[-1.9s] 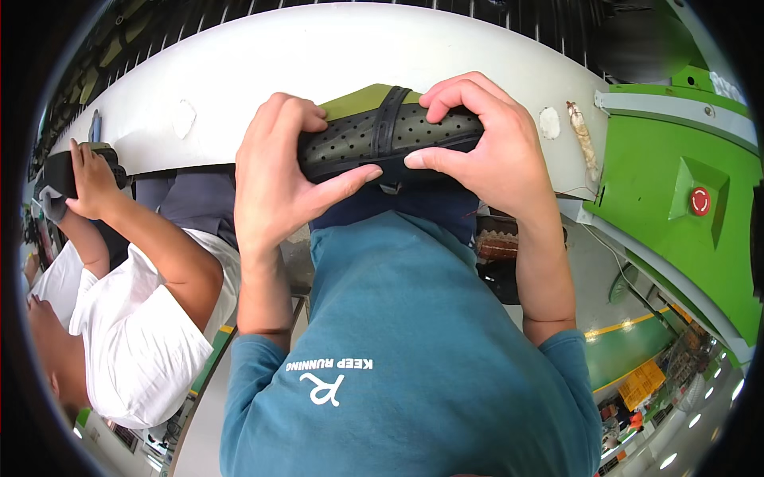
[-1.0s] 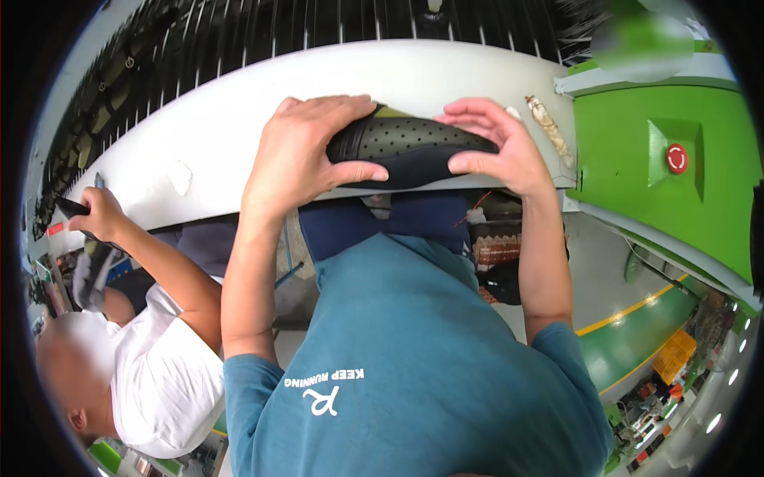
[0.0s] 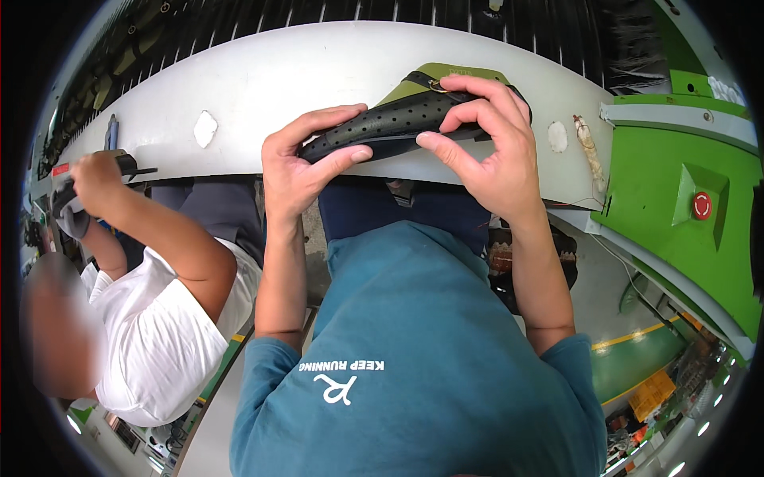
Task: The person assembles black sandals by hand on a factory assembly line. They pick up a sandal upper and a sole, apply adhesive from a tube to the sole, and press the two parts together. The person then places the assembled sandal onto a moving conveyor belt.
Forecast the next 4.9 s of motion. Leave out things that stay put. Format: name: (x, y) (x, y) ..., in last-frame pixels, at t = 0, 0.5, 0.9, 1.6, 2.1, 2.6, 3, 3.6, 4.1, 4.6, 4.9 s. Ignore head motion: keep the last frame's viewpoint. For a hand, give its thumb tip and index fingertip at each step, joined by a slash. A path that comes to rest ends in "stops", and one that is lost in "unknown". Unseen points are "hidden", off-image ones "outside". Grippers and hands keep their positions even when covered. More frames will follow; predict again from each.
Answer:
black perforated buckle shoe with sole on green last: (412, 117) (424, 118) (430, 119) (439, 116) (441, 116) (439, 115) (435, 102) (421, 103) (441, 111) stops
left hand: (367, 151)/(356, 111) (384, 151)/(375, 121) (405, 151)/(383, 123) (415, 147)/(381, 124) (416, 148)/(381, 123) (415, 148)/(372, 126) (387, 104)/(340, 95) (389, 110)/(350, 89) (413, 149)/(387, 90) (411, 147)/(385, 92) (445, 135)/(450, 83)
right hand: (427, 141)/(455, 132) (426, 146)/(458, 141) (448, 144)/(475, 135) (448, 135)/(485, 125) (475, 131)/(502, 125) (490, 137)/(508, 126) (479, 117)/(502, 104) (460, 132)/(465, 93) (459, 143)/(465, 136) (464, 151)/(473, 142) (473, 135)/(501, 119)

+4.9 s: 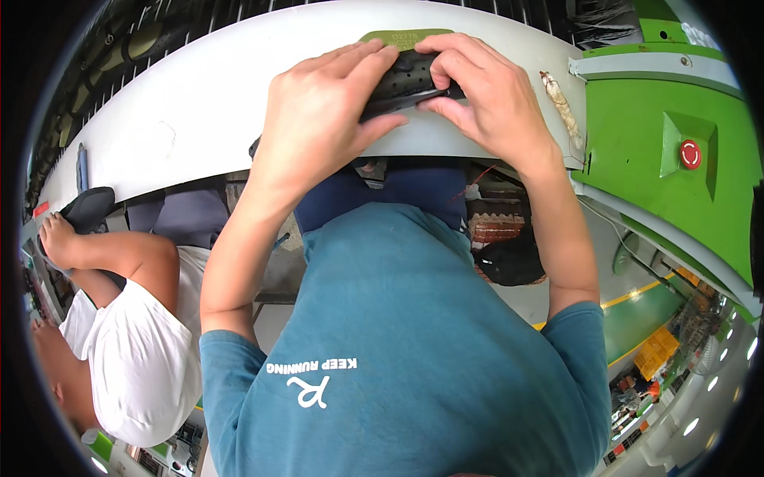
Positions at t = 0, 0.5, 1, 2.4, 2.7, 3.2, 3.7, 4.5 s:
black perforated buckle shoe with sole on green last: (388, 81) (383, 69) (354, 65) (380, 70) (351, 75) (623, 68) (620, 71) (478, 113)
left hand: (397, 106)/(395, 50) (378, 80)/(371, 38) (363, 25)/(354, 18) (364, 101)/(353, 47) (307, 118)/(279, 54) (587, 77)/outside (584, 79)/(550, 3) (459, 150)/(392, 29)
right hand: (429, 102)/(455, 80) (416, 80)/(442, 54) (378, 25)/(383, 9) (403, 99)/(394, 48) (406, 103)/(409, 17) (608, 70)/(517, 14) (557, 55)/(515, 46) (587, 148)/(492, 56)

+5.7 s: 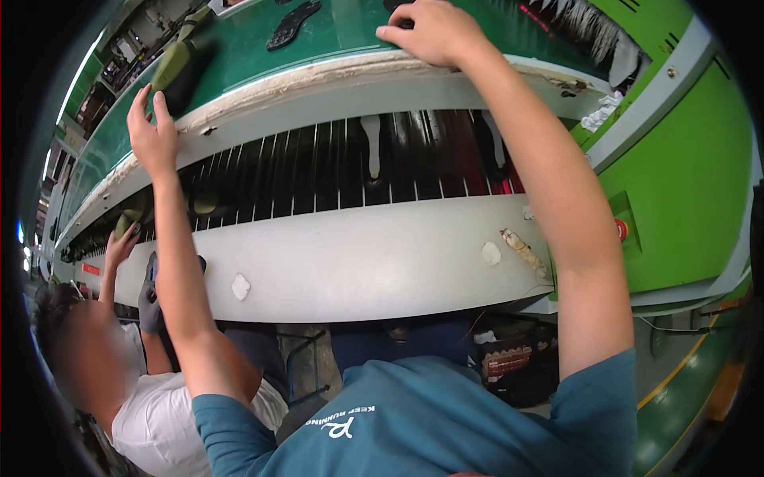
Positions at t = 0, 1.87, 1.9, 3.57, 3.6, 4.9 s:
black shoe upper on green last: (494, 143) (494, 143) (494, 143) (361, 240) (360, 241) (393, 267)
black rubber sole: (400, 12) (352, 85) (338, 114) (470, 253) (469, 252) (466, 285)
left hand: (157, 93)/(148, 83) (320, 236)/(352, 199) (285, 224)/(335, 183) (441, 207)/(428, 178) (439, 205)/(415, 173) (392, 245)/(398, 224)
right hand: (388, 27)/(404, 22) (403, 135)/(390, 96) (405, 180)/(389, 141) (454, 276)/(453, 255) (459, 274)/(454, 256) (453, 304)/(430, 292)

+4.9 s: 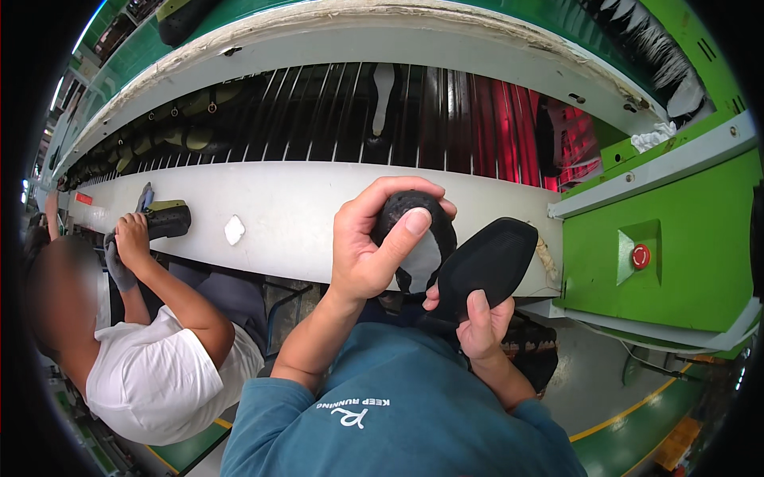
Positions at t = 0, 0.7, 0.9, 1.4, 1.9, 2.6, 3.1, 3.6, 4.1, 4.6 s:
black shoe upper on green last: (415, 238) (415, 254) (413, 252) (419, 227) (421, 242) (417, 243) (418, 242) (423, 249) (422, 257) (426, 251)
black rubber sole: (483, 272) (462, 294) (455, 282) (433, 288) (425, 278) (424, 278) (427, 286) (431, 291) (432, 299) (436, 291)
left hand: (424, 215)/(432, 192) (433, 245)/(446, 215) (430, 239)/(441, 209) (428, 217)/(444, 190) (316, 223)/(446, 204) (331, 218)/(442, 204) (416, 258)/(444, 207) (423, 257)/(451, 216) (443, 268)/(456, 236) (437, 257)/(455, 215)
right hand: (469, 290)/(446, 272) (456, 310)/(434, 292) (448, 300)/(431, 284) (434, 295)/(424, 285) (428, 288)/(423, 287) (426, 287)/(424, 290) (425, 291)/(425, 291) (429, 294)/(430, 295) (425, 302)/(430, 303) (435, 288)/(431, 284)

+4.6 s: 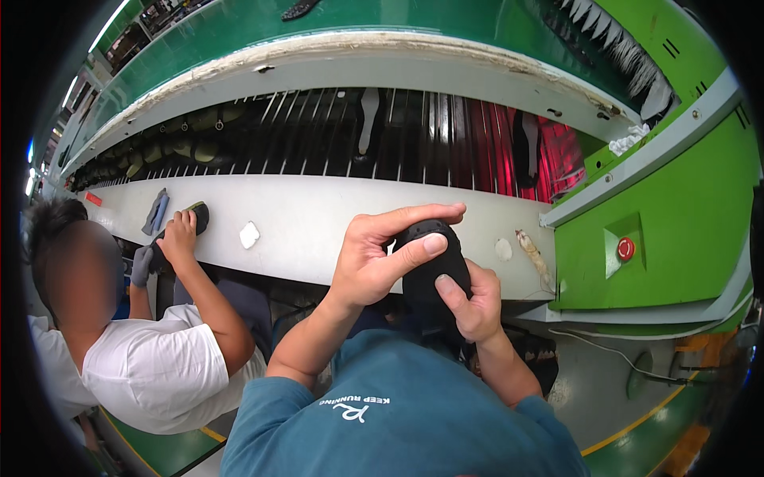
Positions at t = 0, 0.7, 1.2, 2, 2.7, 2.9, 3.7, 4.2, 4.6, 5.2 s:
black shoe upper on green last: (427, 248) (426, 244) (426, 225) (440, 226) (405, 259) (384, 271) (377, 279) (432, 290) (436, 286) (424, 270)
black rubber sole: (437, 280) (439, 275) (443, 226) (453, 224) (416, 270) (388, 287) (381, 300) (439, 308) (443, 311) (430, 285)
left hand: (437, 243)/(452, 210) (441, 229)/(451, 213) (392, 161)/(442, 168) (433, 182)/(443, 168) (385, 259)/(407, 223) (351, 269)/(379, 238) (361, 285)/(370, 259) (444, 327)/(450, 273) (442, 323)/(458, 281) (448, 304)/(444, 245)
right hand: (436, 281)/(432, 280) (434, 271)/(440, 270) (431, 190)/(450, 207) (441, 193)/(461, 205) (402, 279)/(426, 262) (401, 279)/(418, 273) (387, 294)/(412, 290) (429, 333)/(414, 258) (442, 331)/(434, 267) (428, 289)/(437, 231)

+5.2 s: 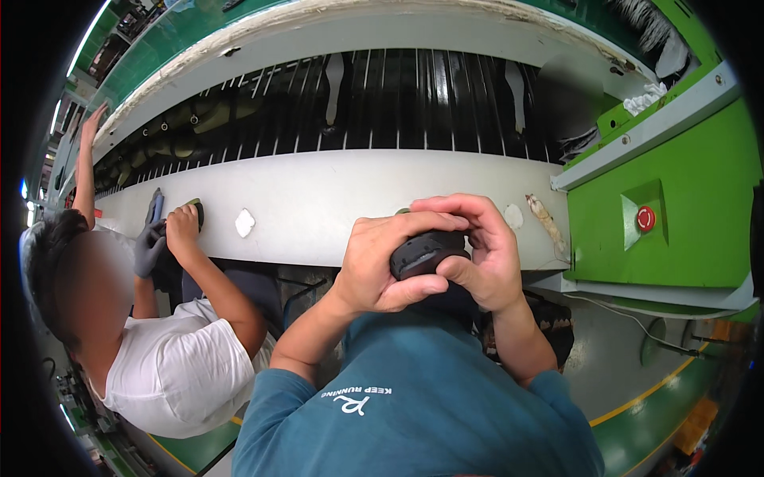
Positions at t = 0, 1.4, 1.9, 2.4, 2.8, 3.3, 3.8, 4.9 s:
black shoe upper on green last: (425, 250) (406, 196) (385, 188) (372, 167) (372, 170) (373, 171) (379, 171) (358, 215)
black rubber sole: (432, 267) (468, 228) (446, 225) (397, 183) (391, 183) (392, 183) (397, 187) (379, 231)
left hand: (452, 290)/(446, 221) (440, 188)/(403, 132) (406, 167)/(377, 131) (301, 145)/(363, 109) (301, 149)/(364, 112) (301, 150)/(366, 116) (390, 162)/(364, 121) (368, 220)/(340, 179)
right hand: (430, 272)/(438, 205) (440, 226)/(466, 211) (422, 201)/(445, 214) (372, 183)/(409, 138) (367, 182)/(400, 140) (371, 183)/(399, 141) (382, 191)/(405, 149) (365, 232)/(371, 185)

